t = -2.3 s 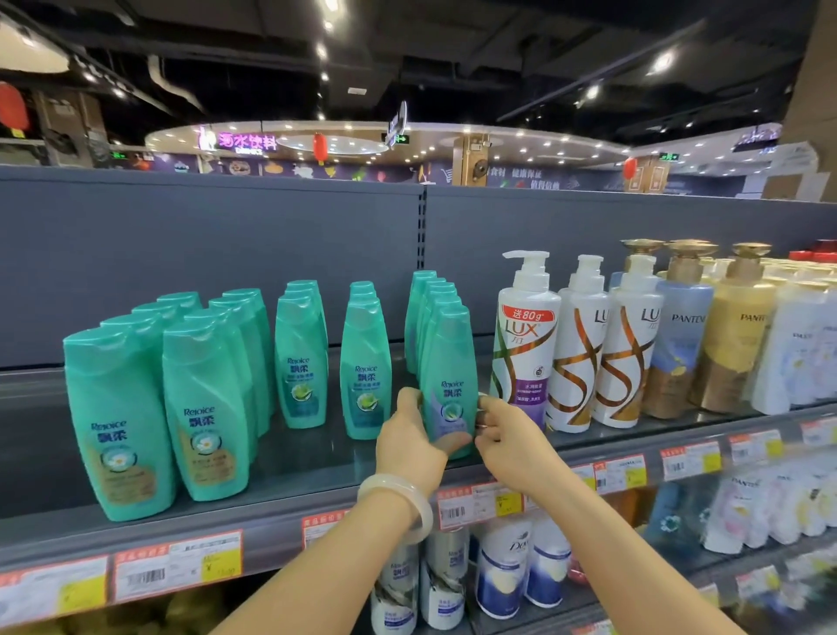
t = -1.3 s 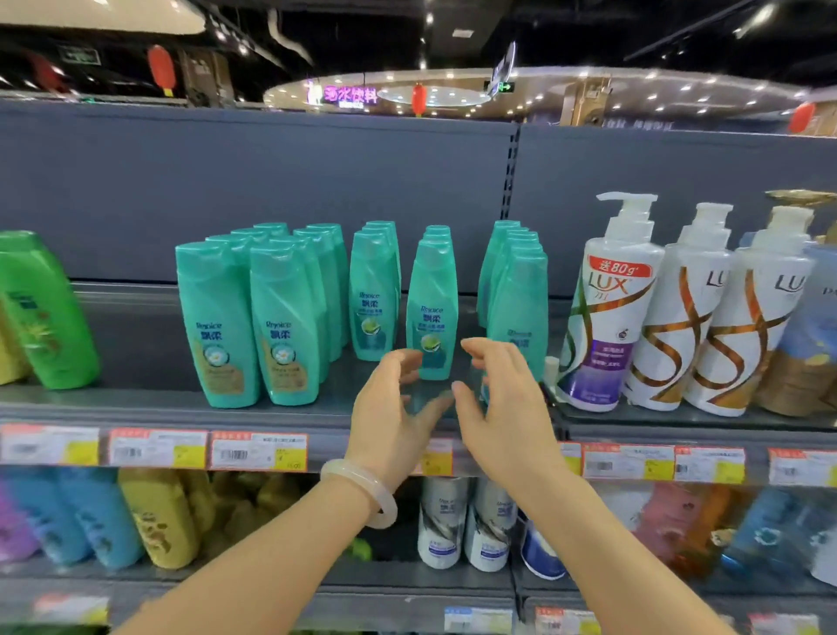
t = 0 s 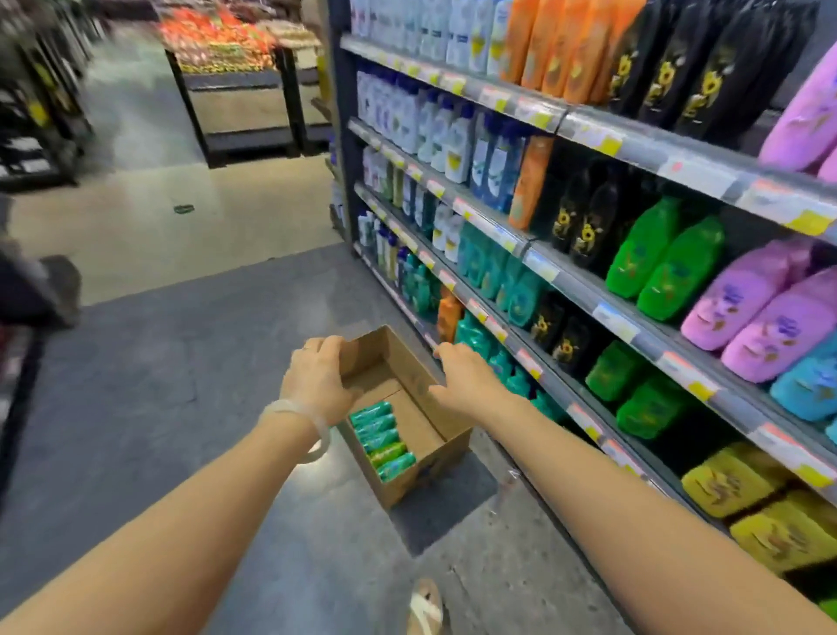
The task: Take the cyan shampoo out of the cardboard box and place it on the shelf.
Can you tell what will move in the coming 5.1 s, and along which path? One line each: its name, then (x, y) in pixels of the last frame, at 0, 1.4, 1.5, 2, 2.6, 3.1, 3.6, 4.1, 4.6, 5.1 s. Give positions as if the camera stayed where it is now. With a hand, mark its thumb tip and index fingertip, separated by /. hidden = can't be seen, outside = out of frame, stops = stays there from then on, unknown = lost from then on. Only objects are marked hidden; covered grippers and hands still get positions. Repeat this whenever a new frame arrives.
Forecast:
cyan shampoo bottle with lime emblem: (370, 414) (370, 414) (370, 414) (373, 412) (373, 389) (403, 293) (428, 172) (520, 221) outside outside
cyan shampoo bottle with lime emblem: (375, 427) (375, 427) (375, 427) (376, 423) (387, 400) (422, 301) (439, 189) (545, 264) outside hidden
left hand: (360, 386)/(343, 344) (343, 373)/(351, 371) (350, 382)/(358, 380) (375, 412)/(374, 408) (382, 384)/(377, 384) (401, 299)/(408, 291) (419, 186)/(436, 168) (487, 239)/(545, 226) outside unknown
right hand: (430, 384)/(436, 356) (364, 390)/(374, 398) (368, 400)/(379, 409) (363, 422)/(381, 434) (374, 397)/(386, 406) (405, 308)/(422, 307) (422, 196)/(451, 195) (507, 265)/(585, 276) outside unknown

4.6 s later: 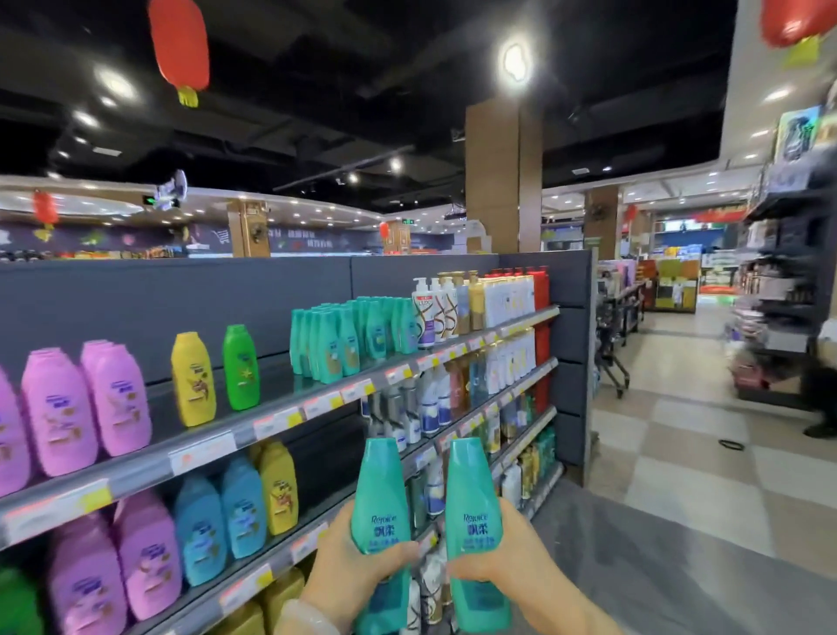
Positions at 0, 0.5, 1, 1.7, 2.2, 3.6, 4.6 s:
cyan shampoo bottle with lime emblem: (381, 534) (382, 393) (362, 370) (370, 366) (371, 365) (383, 333) (375, 336)
cyan shampoo bottle with lime emblem: (475, 534) (432, 379) (392, 323) (365, 332) (360, 336) (366, 327) (360, 332)
left hand: (421, 560)/(392, 513) (403, 395)/(389, 378) (383, 369)/(370, 356) (390, 366)/(374, 355) (391, 362)/(372, 353) (387, 337)/(377, 335) (380, 352)/(369, 343)
right hand: (445, 579)/(464, 518) (416, 398)/(427, 378) (384, 339)/(388, 323) (358, 348)/(360, 333) (364, 357)/(360, 341) (390, 349)/(385, 336) (380, 351)/(384, 333)

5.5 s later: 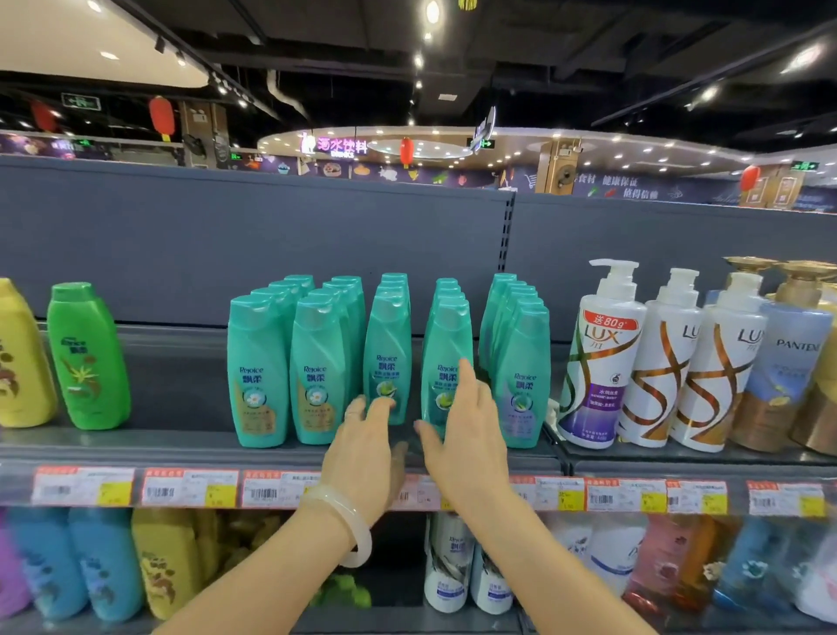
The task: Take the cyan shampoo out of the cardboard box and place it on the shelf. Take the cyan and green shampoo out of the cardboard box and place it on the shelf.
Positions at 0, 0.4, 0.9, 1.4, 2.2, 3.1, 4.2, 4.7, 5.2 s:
left hand: (406, 432)/(393, 390) (165, 547)/(152, 492) unknown
right hand: (416, 413)/(462, 349) (185, 516)/(184, 485) outside unknown

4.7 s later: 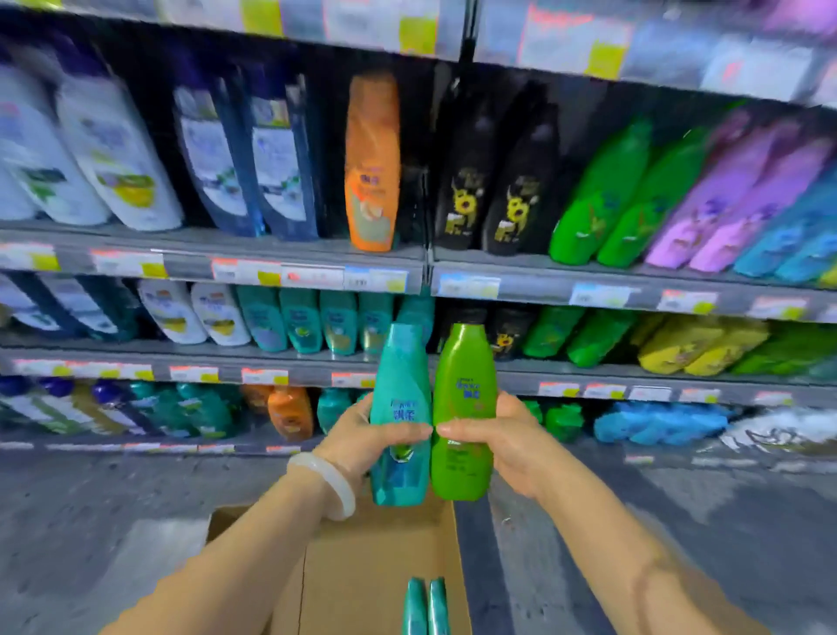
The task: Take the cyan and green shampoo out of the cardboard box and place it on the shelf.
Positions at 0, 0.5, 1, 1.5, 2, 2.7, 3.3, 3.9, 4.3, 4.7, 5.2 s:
cyan shampoo bottle with lime emblem: (400, 414) (733, 333) outside outside outside outside outside outside outside outside outside
lime green shampoo bottle: (464, 412) (779, 383) outside outside outside outside outside outside outside stops
left hand: (428, 439)/(427, 414) (830, 440)/(726, 356) outside outside outside outside outside outside outside outside outside
right hand: (436, 439)/(437, 400) (728, 413)/(737, 338) outside outside outside outside outside outside outside outside outside

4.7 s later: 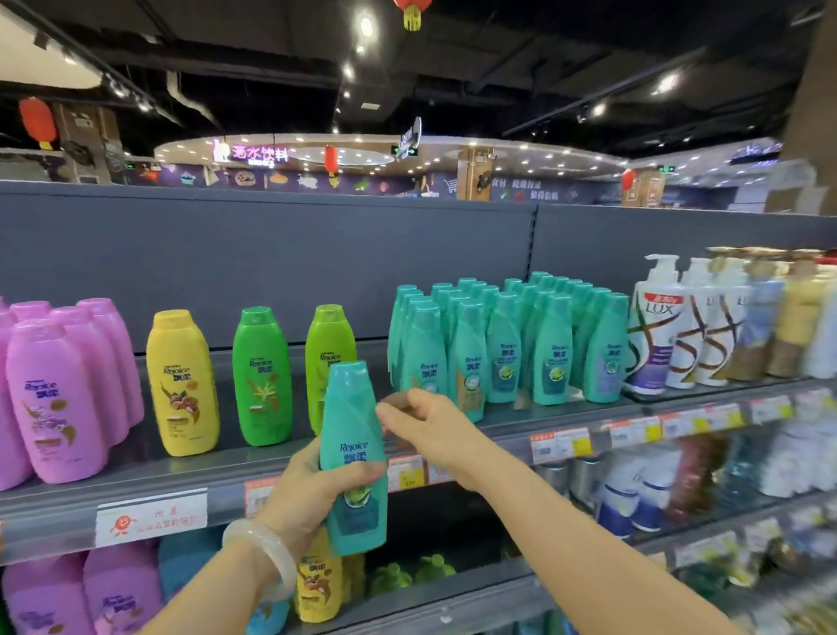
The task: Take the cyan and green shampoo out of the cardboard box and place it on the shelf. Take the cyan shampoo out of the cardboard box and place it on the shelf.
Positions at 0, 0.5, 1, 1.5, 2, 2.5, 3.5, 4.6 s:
cyan shampoo bottle with lime emblem: (353, 457) (513, 438) (568, 352) (539, 356) (547, 358) (541, 358) (538, 368) hidden
left hand: (386, 479)/(379, 444) (536, 455)/(524, 429) (564, 364)/(555, 347) (535, 364)/(503, 351) (536, 382)/(488, 350) (532, 395)/(490, 375) (465, 498)/(420, 444) unknown
right hand: (375, 408)/(374, 407) (562, 424)/(551, 440) (620, 390)/(612, 401) (607, 387)/(596, 398) (604, 394)/(595, 403) (601, 406)/(592, 417) (494, 536)/(472, 492) outside

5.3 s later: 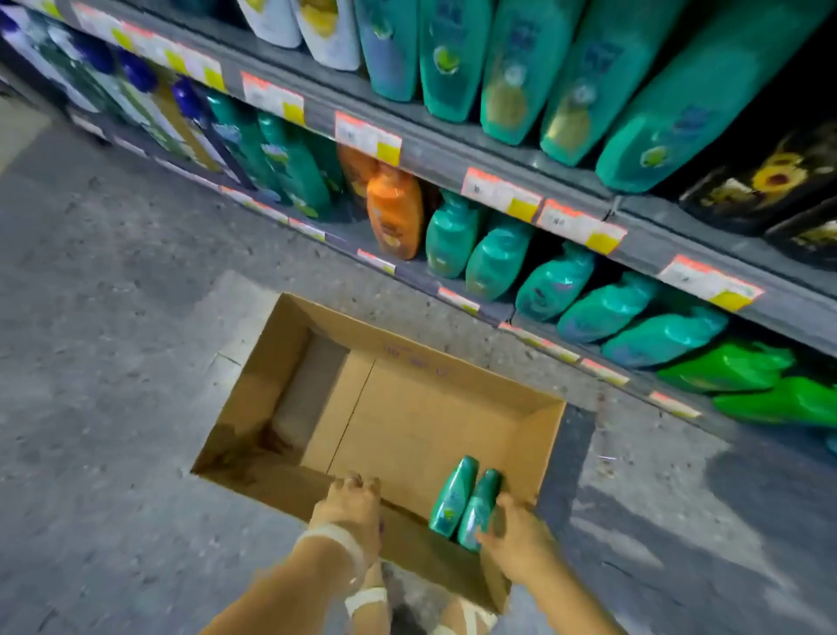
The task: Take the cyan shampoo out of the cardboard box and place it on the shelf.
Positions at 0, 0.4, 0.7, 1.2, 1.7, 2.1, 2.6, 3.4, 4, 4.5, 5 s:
cyan shampoo bottle with lime emblem: (452, 496) (452, 496) (448, 487) (420, 447) (416, 432) (458, 384) hidden hidden hidden hidden hidden
cyan shampoo bottle with purple label: (479, 511) (479, 511) (469, 494) (442, 469) (459, 454) (581, 431) hidden hidden hidden hidden hidden
left hand: (377, 524)/(374, 474) (433, 506)/(428, 479) (447, 500)/(438, 477) (426, 473)/(408, 445) (431, 459)/(417, 439) (493, 454)/(468, 403) unknown
right hand: (473, 528)/(492, 496) (448, 510)/(480, 503) (454, 508)/(482, 493) (424, 478)/(460, 454) (433, 467)/(463, 442) (510, 459)/(572, 401) unknown

